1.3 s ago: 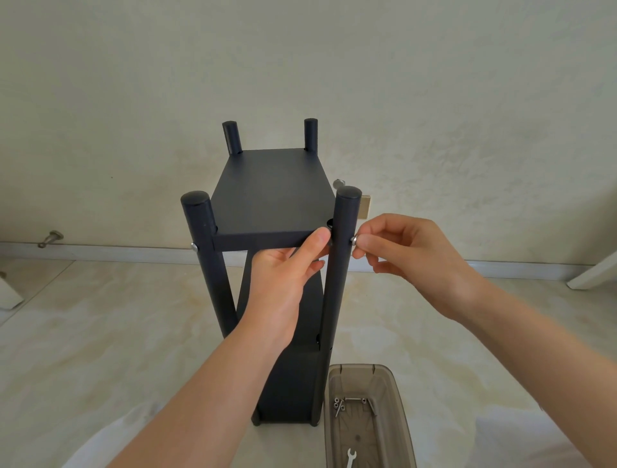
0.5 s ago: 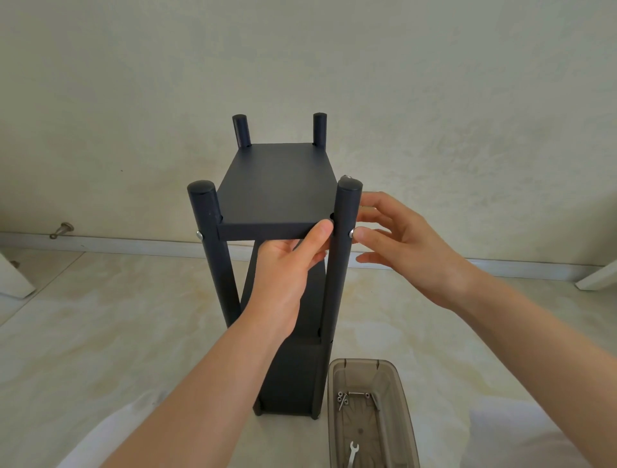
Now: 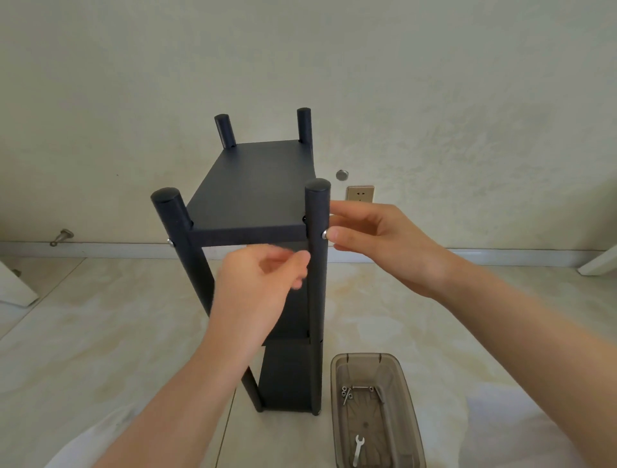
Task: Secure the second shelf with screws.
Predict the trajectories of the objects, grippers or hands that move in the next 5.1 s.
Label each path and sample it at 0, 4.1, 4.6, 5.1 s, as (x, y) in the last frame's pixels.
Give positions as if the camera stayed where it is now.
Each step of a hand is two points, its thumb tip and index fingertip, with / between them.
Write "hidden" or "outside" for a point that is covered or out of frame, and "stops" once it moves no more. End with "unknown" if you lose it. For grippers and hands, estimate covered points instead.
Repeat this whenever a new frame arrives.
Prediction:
black three-tier shelf rack: (270, 251) hidden hidden (292, 248)
silver screw: (326, 234) hidden hidden (311, 237)
right hand: (327, 232)/(310, 203) (353, 396)/(353, 394) (349, 389)/(353, 397) (387, 380)/(389, 397)

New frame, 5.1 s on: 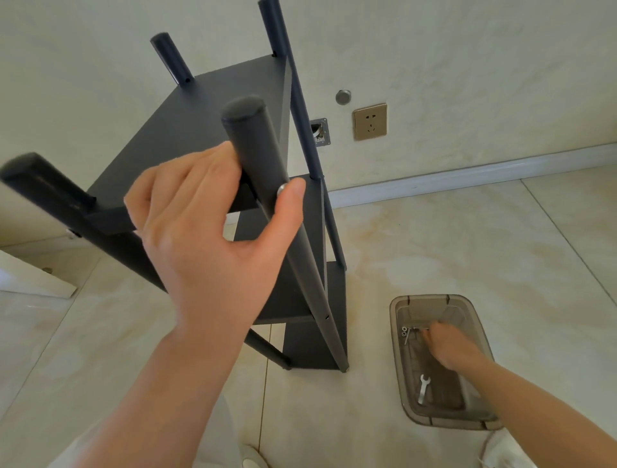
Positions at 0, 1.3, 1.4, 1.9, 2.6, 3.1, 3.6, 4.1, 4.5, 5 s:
black three-tier shelf rack: (255, 212) (239, 237) (234, 239) (192, 275) (226, 319) (245, 322) (254, 324) (251, 321) (251, 315) (253, 312)
silver screw: (281, 190) hidden hidden hidden hidden hidden hidden hidden (184, 397) (183, 391)
left hand: (271, 167)/(257, 184) (278, 183)/(249, 172) (264, 184)/(238, 172) (41, 198)/(68, 209) (85, 364)/(79, 367) (147, 399)/(131, 411) (172, 409)/(159, 410) (182, 403)/(173, 403) (186, 391)/(179, 394) (188, 391)/(175, 392)
right hand: (425, 326)/(429, 343) (326, 285)/(322, 293) (313, 296)/(313, 301) (301, 270)/(294, 280) (290, 312)/(289, 311) (299, 317)/(296, 329) (295, 324)/(296, 338) (282, 293)/(283, 305) (217, 280)/(224, 290) (190, 273)/(198, 279)

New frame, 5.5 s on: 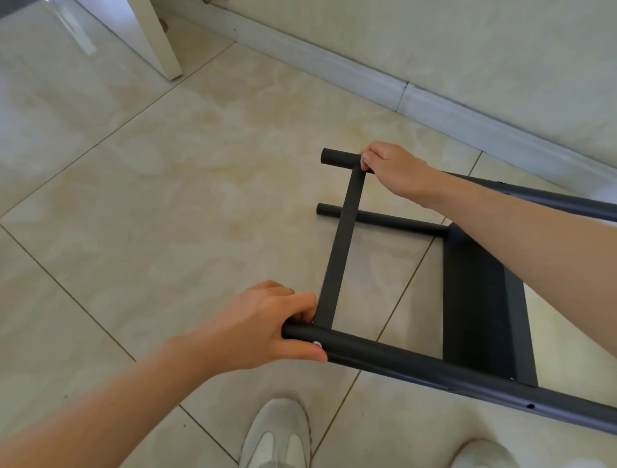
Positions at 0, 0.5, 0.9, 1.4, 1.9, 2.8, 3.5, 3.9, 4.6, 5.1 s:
black three-tier shelf rack: (482, 304) (483, 303) (490, 303) (498, 301) (499, 279) (504, 281) (502, 278) (502, 279) (501, 275) (499, 273)
silver screw: (317, 344) (316, 347) (325, 359) (333, 372) stops
left hand: (328, 359)/(299, 332) (332, 358)/(324, 294) (340, 366)/(340, 281) (346, 377)/(348, 296) stops
right hand: (371, 152)/(363, 170) (370, 156)/(361, 175) (371, 161)/(363, 181) (366, 168)/(359, 183) (387, 243)/(380, 245) (343, 337)/(334, 337) (338, 337)/(331, 341) (336, 343)/(326, 348) stops

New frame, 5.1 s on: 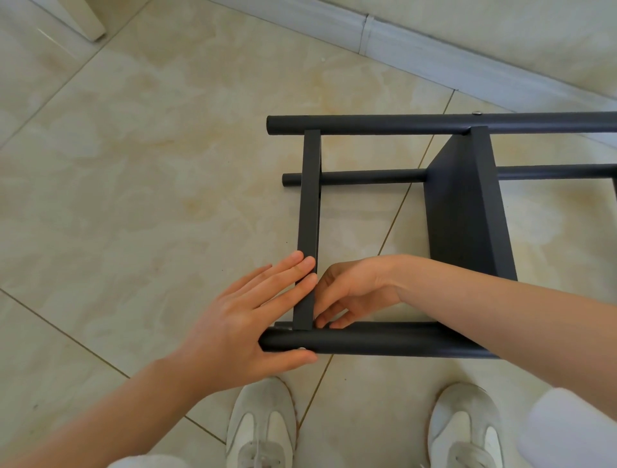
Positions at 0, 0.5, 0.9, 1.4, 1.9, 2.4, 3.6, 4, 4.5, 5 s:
black three-tier shelf rack: (469, 222) (469, 220) (469, 220) (469, 221) (469, 222) (470, 223) (469, 223) (466, 224) (471, 225) (501, 205)
left hand: (317, 349)/(312, 271) (317, 349)/(312, 271) (317, 349)/(312, 271) (317, 349)/(312, 272) (317, 349)/(313, 273) (318, 348)/(313, 272) (318, 348)/(311, 273) (320, 357)/(289, 262) (316, 334)/(291, 284) (318, 301)/(296, 245)
right hand: (307, 316)/(299, 321) (306, 316)/(296, 322) (307, 319)/(297, 324) (303, 318)/(293, 324) (303, 319)/(293, 322) (302, 320)/(294, 326) (305, 322)/(297, 330) (316, 314)/(303, 321) (346, 331)/(322, 331) (353, 299)/(328, 305)

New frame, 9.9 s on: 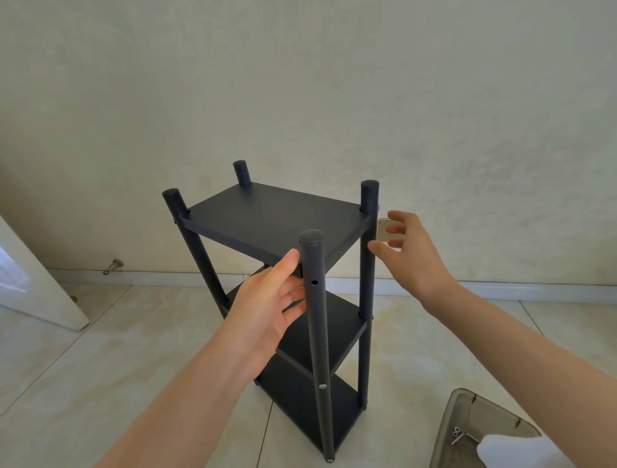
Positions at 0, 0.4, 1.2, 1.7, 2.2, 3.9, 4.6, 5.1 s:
black three-tier shelf rack: (304, 323) (302, 323) (296, 303) (281, 307) (278, 310) (293, 309) (291, 308) (299, 297)
translucent plastic bin: (479, 429) (479, 429) (479, 429) (479, 429) (479, 429) (479, 463) (397, 448) (397, 448)
left hand: (297, 259)/(309, 260) (321, 292)/(311, 271) (229, 272)/(241, 254) (210, 266)/(201, 293) (292, 264)/(296, 262) (297, 261)/(300, 259) (302, 262)/(306, 258) (301, 267)/(312, 265)
right hand: (371, 239)/(388, 210) (373, 241)/(363, 229) (335, 262)/(338, 247) (310, 273)/(315, 259) (309, 275)/(304, 262) (428, 464)/(426, 459) (365, 440)/(372, 463) (377, 431)/(366, 415)

